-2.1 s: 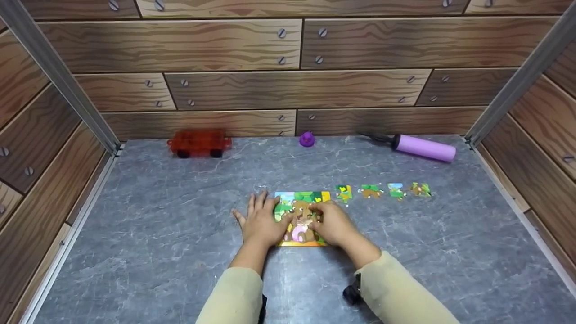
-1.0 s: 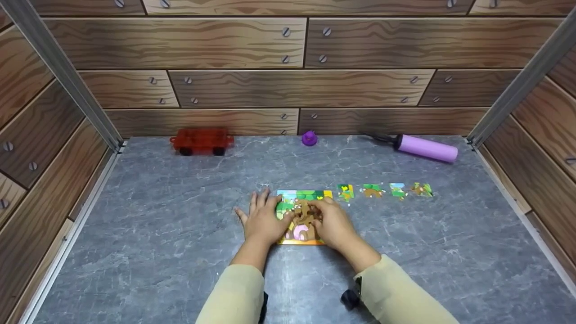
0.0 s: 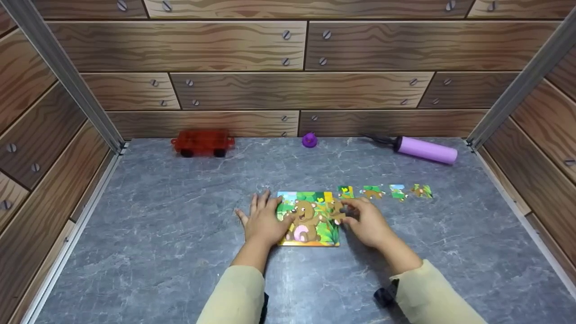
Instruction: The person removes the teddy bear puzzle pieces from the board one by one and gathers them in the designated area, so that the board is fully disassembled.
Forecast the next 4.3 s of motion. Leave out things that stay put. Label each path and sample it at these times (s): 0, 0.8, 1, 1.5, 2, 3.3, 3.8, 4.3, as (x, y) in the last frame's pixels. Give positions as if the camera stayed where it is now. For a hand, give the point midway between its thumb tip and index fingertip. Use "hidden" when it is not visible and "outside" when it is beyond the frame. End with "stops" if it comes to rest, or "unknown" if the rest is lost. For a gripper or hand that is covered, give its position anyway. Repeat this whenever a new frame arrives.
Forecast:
brown bear-face center puzzle piece: (336, 212) (349, 218) stops
right hand: (350, 213) (361, 220) (361, 221) (362, 220) (352, 212) (303, 217) stops

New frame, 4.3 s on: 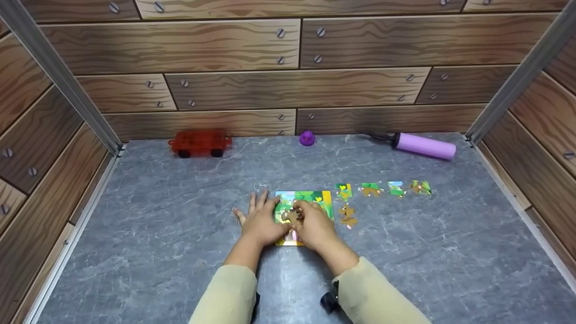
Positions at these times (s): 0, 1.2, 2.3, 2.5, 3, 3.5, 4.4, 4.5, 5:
bear-paw edge puzzle piece: (290, 217) (299, 209) (349, 202) (362, 203) (376, 209) (378, 213) stops
right hand: (302, 217) (311, 212) (362, 204) (374, 204) (388, 212) (389, 215) (388, 217) (389, 216) (392, 214)

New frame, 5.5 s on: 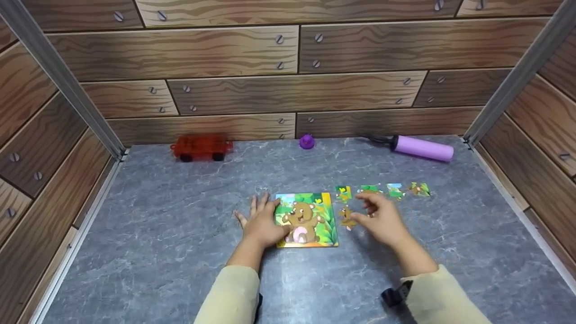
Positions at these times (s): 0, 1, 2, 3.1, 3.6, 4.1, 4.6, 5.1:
green leafy corner puzzle piece: (326, 233) (326, 233) (325, 233) (324, 231) (340, 227) (371, 214) (397, 206) (411, 206)
right hand: (360, 209) (331, 237) (331, 237) (335, 237) (352, 230) (380, 219) (406, 211) (418, 212)

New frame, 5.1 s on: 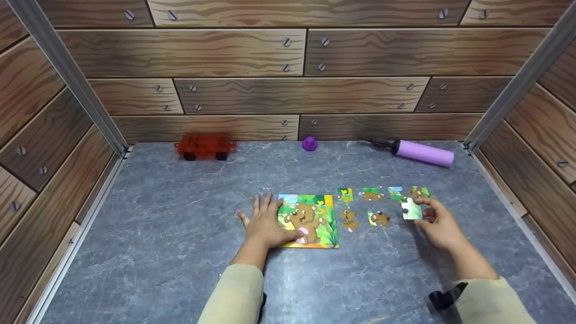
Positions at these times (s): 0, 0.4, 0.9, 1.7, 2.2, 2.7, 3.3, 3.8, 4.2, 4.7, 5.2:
right hand: (419, 215) (417, 219) (417, 221) (417, 221) (416, 223) (400, 214) (336, 223) (318, 236) stops

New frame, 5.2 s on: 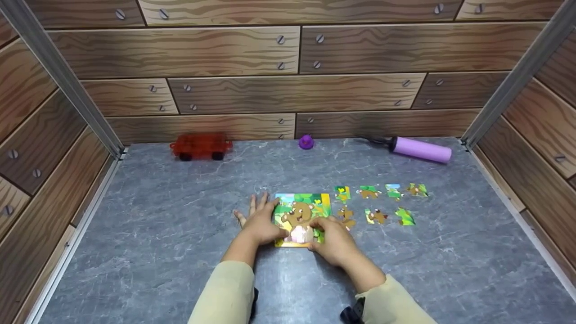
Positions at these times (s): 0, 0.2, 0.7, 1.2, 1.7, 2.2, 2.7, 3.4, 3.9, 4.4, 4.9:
pink and brown bear-belly puzzle piece: (301, 234) (301, 234) (302, 233) (306, 232) (350, 215) (393, 208) (418, 205) (432, 214) stops
right hand: (316, 238) (316, 238) (317, 237) (324, 234) (362, 218) (405, 211) (430, 209) (444, 215) (443, 216) (443, 215) (440, 207)

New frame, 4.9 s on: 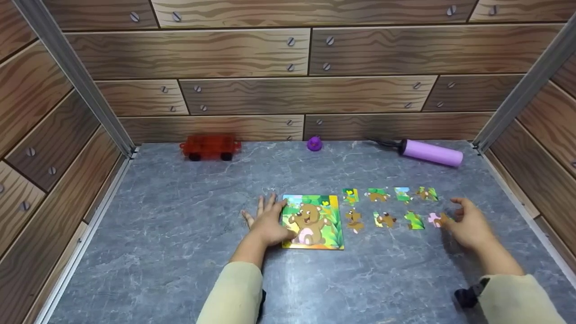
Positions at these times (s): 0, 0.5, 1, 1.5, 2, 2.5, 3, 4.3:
yellow bear-foot corner puzzle piece: (294, 237) (294, 237) (294, 237) (294, 237) (294, 234) (294, 234) (294, 232) (363, 250)
right hand: (451, 211) (377, 204) (322, 225) (310, 236) (310, 239) (311, 238) (312, 235) (374, 254)

